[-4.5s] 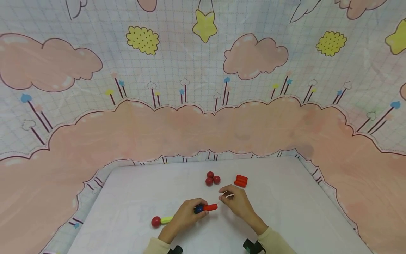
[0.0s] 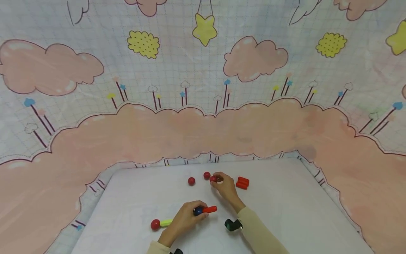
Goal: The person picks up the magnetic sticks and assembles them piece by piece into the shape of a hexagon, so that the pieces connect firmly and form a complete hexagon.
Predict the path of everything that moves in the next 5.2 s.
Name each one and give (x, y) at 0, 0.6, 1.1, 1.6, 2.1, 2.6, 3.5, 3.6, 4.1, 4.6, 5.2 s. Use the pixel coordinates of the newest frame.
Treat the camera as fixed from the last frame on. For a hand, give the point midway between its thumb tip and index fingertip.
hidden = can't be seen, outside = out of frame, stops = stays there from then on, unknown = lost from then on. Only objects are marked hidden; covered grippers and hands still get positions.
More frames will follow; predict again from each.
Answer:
red magnetic ball: (213, 179) (215, 181) (219, 186) (221, 195) (221, 202) (216, 204) (213, 206) stops
right hand: (207, 179) (209, 180) (213, 186) (215, 195) (214, 201) (211, 204) (228, 193) (230, 192) (236, 186) (240, 183) (241, 185)

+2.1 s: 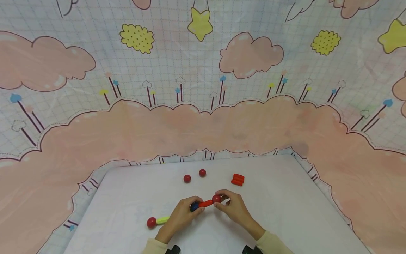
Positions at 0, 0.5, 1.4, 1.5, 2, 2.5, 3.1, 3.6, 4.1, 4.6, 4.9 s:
red magnetic ball: (216, 199) (212, 201) (209, 203) stops
right hand: (210, 198) (207, 201) (224, 190) (225, 189) (232, 183) (235, 180) (236, 182) (236, 184) stops

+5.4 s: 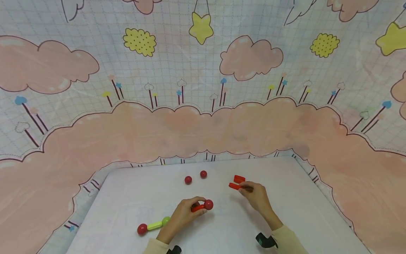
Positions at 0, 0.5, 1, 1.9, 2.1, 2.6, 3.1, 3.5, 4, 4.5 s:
red magnetic ball: (208, 205) (208, 204) (209, 205) (207, 205) (205, 206) (200, 209) stops
red magnetic stick: (235, 186) (228, 191) (223, 196) (218, 201) (215, 203) (211, 207) stops
right hand: (235, 188) (229, 192) (224, 197) (217, 200) (215, 201) (211, 204) (210, 197) (209, 185) (205, 178) (200, 175)

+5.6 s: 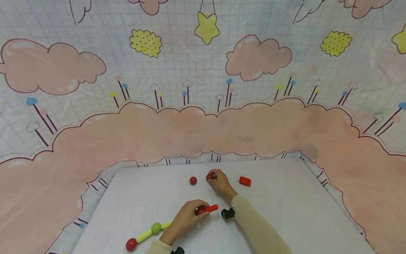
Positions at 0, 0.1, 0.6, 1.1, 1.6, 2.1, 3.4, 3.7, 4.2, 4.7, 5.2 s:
red magnetic ball: (209, 177) (209, 177) (214, 177) (219, 180) (220, 186) (221, 192) (221, 202) stops
right hand: (204, 177) (205, 177) (209, 177) (215, 180) (216, 185) (217, 193) (224, 195) (234, 189) (242, 184) stops

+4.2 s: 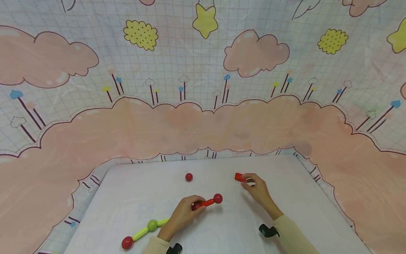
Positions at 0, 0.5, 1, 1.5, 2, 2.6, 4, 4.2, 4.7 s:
magnetic stick and ball chain: (193, 207) (194, 207) (193, 207) (193, 208) (193, 208) (193, 208) (193, 208) (193, 208) (167, 221)
red magnetic ball: (218, 198) (218, 199) (217, 199) (217, 199) (217, 199) (217, 199) (217, 199) (217, 200) (210, 203)
red magnetic stick: (208, 202) (208, 202) (207, 202) (207, 203) (207, 203) (207, 203) (207, 203) (208, 203) (200, 207)
red magnetic stick: (240, 179) (240, 179) (240, 179) (239, 182) (239, 184) (237, 186) (230, 195) (228, 195) (221, 199)
right hand: (238, 180) (239, 178) (239, 180) (239, 183) (239, 185) (237, 186) (229, 194) (227, 194) (220, 198)

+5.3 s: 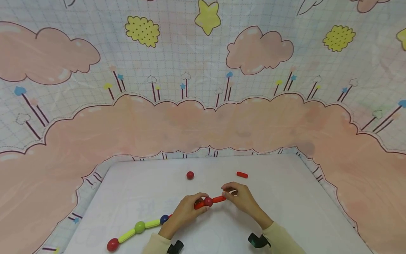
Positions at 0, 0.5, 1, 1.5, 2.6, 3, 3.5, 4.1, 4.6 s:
red magnetic ball: (190, 175) (190, 175) (190, 175) (190, 175) (193, 178) (197, 178) (201, 175) (211, 174) (218, 176)
right hand: (218, 191) (209, 177) (197, 173) (191, 175) (189, 177) (191, 177) (197, 174) (206, 174) (214, 176)

